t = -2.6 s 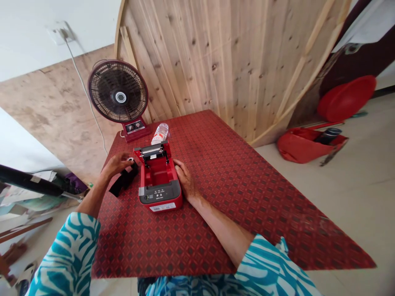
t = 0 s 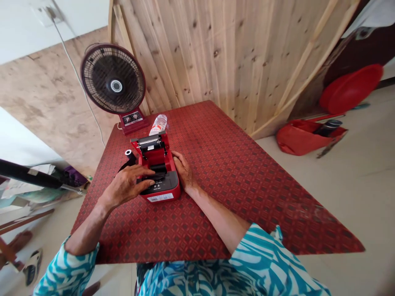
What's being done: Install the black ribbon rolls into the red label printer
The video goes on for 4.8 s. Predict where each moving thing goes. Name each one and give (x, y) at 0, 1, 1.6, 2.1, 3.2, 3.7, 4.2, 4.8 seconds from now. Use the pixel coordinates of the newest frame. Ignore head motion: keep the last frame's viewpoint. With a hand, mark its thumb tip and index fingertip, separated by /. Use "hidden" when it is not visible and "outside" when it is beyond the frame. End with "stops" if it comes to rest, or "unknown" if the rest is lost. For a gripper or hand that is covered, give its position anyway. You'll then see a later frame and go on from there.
left hand: (152, 181)/(154, 175) (153, 199)/(157, 190) (148, 197)/(150, 184) (142, 171)/(139, 158) (141, 181)/(140, 162) (142, 181)/(140, 162) (148, 171)/(151, 163) (158, 172)/(165, 168)
right hand: (174, 157)/(169, 152) (173, 136)/(168, 132) (170, 161)/(167, 157) (172, 162)/(169, 152) (177, 161)/(172, 155) (176, 161)/(171, 155) stops

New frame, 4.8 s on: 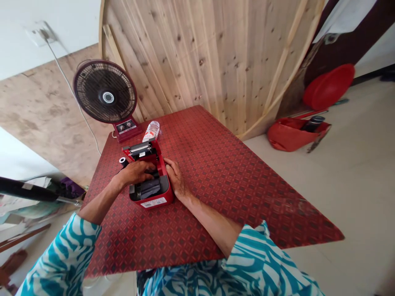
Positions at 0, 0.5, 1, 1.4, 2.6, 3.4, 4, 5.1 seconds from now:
black ribbon roll with white core: (152, 173) (144, 175) (103, 171) (112, 173) stops
black ribbon roll with white core: (123, 162) (123, 162) (123, 162) (123, 162) hidden (149, 171) (151, 175) (146, 174)
left hand: (152, 178)/(159, 174) (143, 178)/(148, 171) (107, 171)/(103, 165) (112, 167)/(112, 161) unknown

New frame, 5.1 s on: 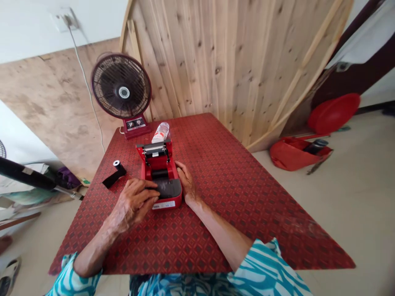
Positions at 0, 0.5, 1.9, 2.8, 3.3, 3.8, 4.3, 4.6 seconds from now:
left hand: (156, 198)/(160, 196) (155, 207)/(159, 199) (147, 179)/(146, 164) (146, 192)/(146, 167) (146, 192)/(146, 167) (146, 185)/(150, 169) (161, 175)/(159, 178) (162, 180)/(165, 176)
right hand: (178, 169)/(174, 163) (176, 141)/(170, 141) (177, 169)/(176, 160) (179, 175)/(177, 165) (173, 174)/(171, 167) (177, 173)/(173, 167) (180, 171)/(175, 165) (180, 171)/(175, 165)

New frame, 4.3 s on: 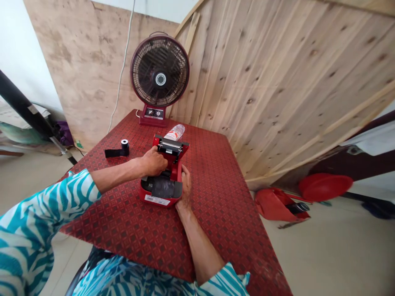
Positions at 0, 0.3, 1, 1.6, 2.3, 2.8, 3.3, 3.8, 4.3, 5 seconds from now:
black ribbon roll with white core: (125, 146) (125, 146) hidden hidden (127, 148) (136, 146) (163, 169) (164, 172) (164, 172) (164, 169)
black ribbon roll with white core: (164, 173) (164, 173) (143, 140) (145, 147) stops
left hand: (163, 169)/(159, 170) (162, 174)/(166, 171) (140, 145)/(148, 133) (143, 148)/(146, 143) (126, 151)/(130, 147) (134, 152)/(139, 145) (167, 172)/(171, 166) (162, 171)/(165, 166) (163, 171)/(166, 167) (163, 188)/(162, 190)

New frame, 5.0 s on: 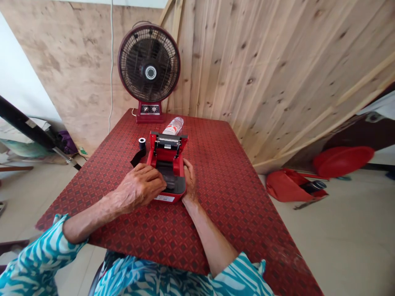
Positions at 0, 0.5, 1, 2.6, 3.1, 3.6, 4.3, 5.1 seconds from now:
black ribbon roll with white core: (164, 166) (163, 170) hidden hidden (163, 170) (163, 170) (164, 170) (124, 146)
left hand: (165, 186)/(165, 188) (162, 193)/(166, 191) (159, 200)/(166, 192) (148, 176)/(151, 154) (149, 178)/(151, 154) (149, 173)/(156, 162) (164, 172)/(170, 171) (123, 146)/(124, 138)
right hand: (185, 166)/(181, 158) (190, 155)/(188, 147) (185, 162)/(184, 164) unknown

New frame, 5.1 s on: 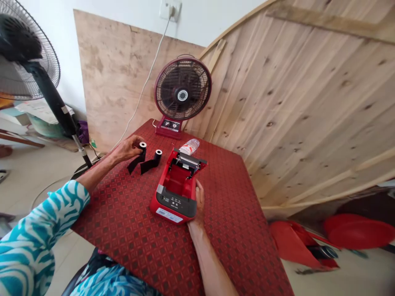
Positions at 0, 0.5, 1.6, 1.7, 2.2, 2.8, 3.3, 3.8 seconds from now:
black ribbon roll with white core: (158, 156) (158, 156) (176, 175) (180, 178) (174, 183) (181, 185) (180, 183) (172, 187)
left hand: (141, 151)/(144, 143) (147, 152)/(148, 148) (177, 181)/(182, 173) (180, 184)/(186, 176) (177, 186)/(177, 184) (172, 197)/(175, 194) (171, 207)/(175, 208) (168, 212)/(174, 213)
right hand: (198, 188)/(193, 180) (198, 188)/(192, 180) (197, 187)/(192, 178) (197, 186)/(192, 178) (198, 186)/(193, 178) (197, 186)/(193, 178) (198, 186)/(193, 178) (204, 181)/(200, 172)

